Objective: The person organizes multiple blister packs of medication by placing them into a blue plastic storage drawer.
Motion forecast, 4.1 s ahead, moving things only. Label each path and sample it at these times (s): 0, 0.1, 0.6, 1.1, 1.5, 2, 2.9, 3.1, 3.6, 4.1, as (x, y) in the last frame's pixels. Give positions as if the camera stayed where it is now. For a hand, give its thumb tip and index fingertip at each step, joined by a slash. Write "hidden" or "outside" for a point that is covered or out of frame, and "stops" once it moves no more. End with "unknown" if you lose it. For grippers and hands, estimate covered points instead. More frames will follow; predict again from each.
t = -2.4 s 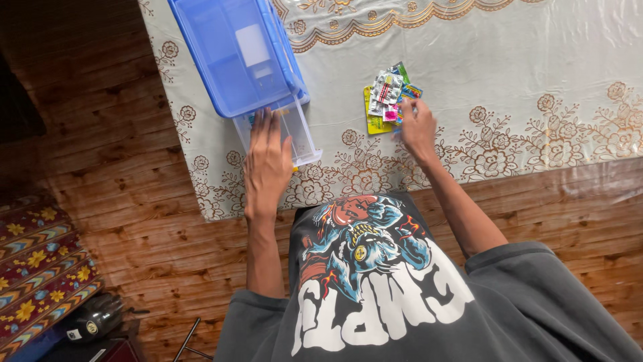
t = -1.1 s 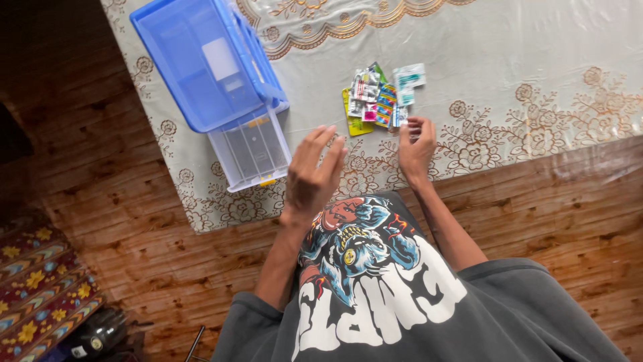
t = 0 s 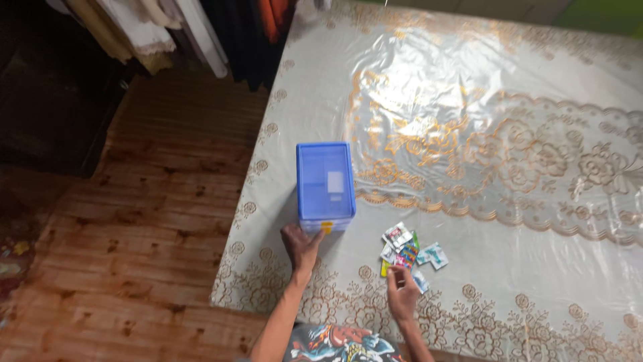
clear middle drawer with yellow handle: hidden (324, 228) (318, 225) (315, 250) (318, 252) (321, 258) (326, 251) (326, 255) stops
teal blister strip: hidden hidden hidden (313, 248) (313, 248) (313, 248) (313, 248) (313, 248) (367, 262) (430, 278)
left hand: (326, 232)/(296, 225) (321, 227)/(311, 227) (316, 232)/(319, 233) (312, 278)/(313, 282) (317, 286)/(313, 293) (315, 261)/(312, 248) (357, 257)/(353, 252) (314, 261)/(311, 258) (321, 281)/(314, 266) (327, 274)/(323, 267)
right hand: (390, 270)/(391, 267) (377, 265)/(378, 263) (329, 237)/(329, 234) (307, 265)/(308, 226) (335, 250)/(327, 237) (403, 282)/(411, 263) (410, 299)/(414, 287) (370, 275)/(373, 259) (338, 256)/(332, 240) (424, 296)/(426, 279)

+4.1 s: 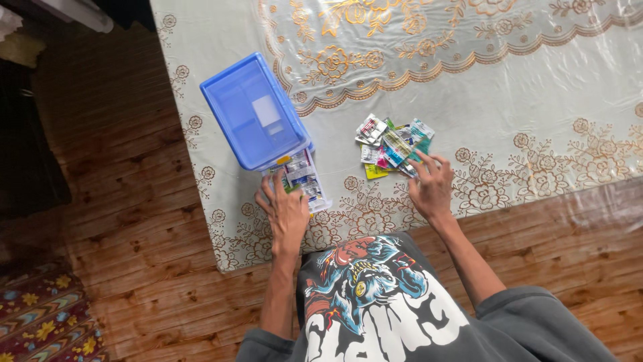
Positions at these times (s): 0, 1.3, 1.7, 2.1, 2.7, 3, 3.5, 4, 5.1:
teal blister strip: (418, 152) (431, 153) stops
silver and lime blister pack: hidden hidden hidden (394, 154) (394, 158) (394, 158) (394, 158) hidden (406, 168)
white blister pack with blue bands: hidden (304, 189) (304, 189) (304, 189) (304, 189) (295, 183) (337, 166) (359, 178) (359, 178)
left hand: (308, 199)/(302, 195) (284, 182)/(284, 175) (291, 188)/(290, 183) (389, 189)/(384, 177) (293, 206)/(287, 203) (294, 210)/(290, 207) (299, 212)/(296, 210) (325, 193)/(320, 188) (347, 192)/(344, 190)
right hand: (412, 178)/(409, 160) (316, 201)/(315, 183) (332, 192)/(330, 185) (415, 176)/(419, 172) (342, 193)/(338, 184) (301, 205)/(292, 174) (357, 183)/(351, 174) (423, 180)/(425, 165) (406, 168)/(409, 162)

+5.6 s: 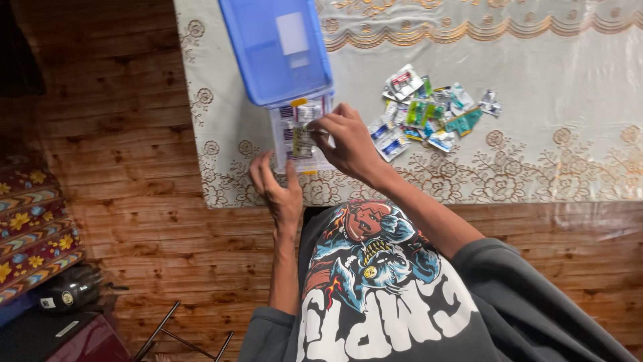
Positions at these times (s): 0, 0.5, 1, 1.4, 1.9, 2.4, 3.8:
clear middle drawer with yellow handle: (303, 138) (305, 138) (318, 136) (318, 136) (307, 135) (304, 123) (299, 99)
silver and lime blister pack: (304, 142) (397, 111) (473, 106) stops
silver and maroon blister pack: (306, 112) (306, 112) (323, 109) (323, 112) (424, 111) (393, 123) (393, 123)
silver strip with dark purple bands: (291, 136) (291, 136) (291, 136) (291, 136) (291, 136) (293, 121) (425, 123)
left hand: (290, 163)/(272, 152) (288, 161)/(278, 156) (311, 127)/(319, 105) (314, 134)/(316, 121) (300, 143)/(281, 132) (275, 154)/(279, 149) (277, 116)/(252, 98)
right hand: (314, 136)/(315, 127) (417, 118)/(424, 106) (410, 147)/(417, 134) (349, 147)/(357, 123) (427, 128)/(428, 113) (315, 142)/(303, 124) (349, 153)/(365, 93)

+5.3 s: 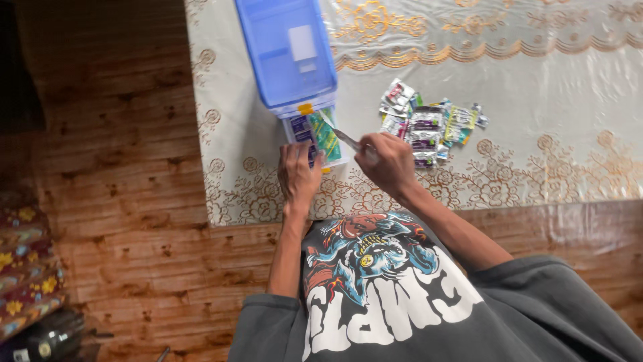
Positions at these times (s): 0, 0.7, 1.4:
silver strip with yellow marks: (342, 136) (445, 114) (445, 114)
violet blister strip: (302, 133) (321, 132) (443, 131)
left hand: (321, 153)/(307, 141) (322, 149)/(322, 147) (324, 135)/(316, 125)
right hand: (360, 152)/(364, 146) (390, 160)/(394, 153) (452, 141)/(471, 132)

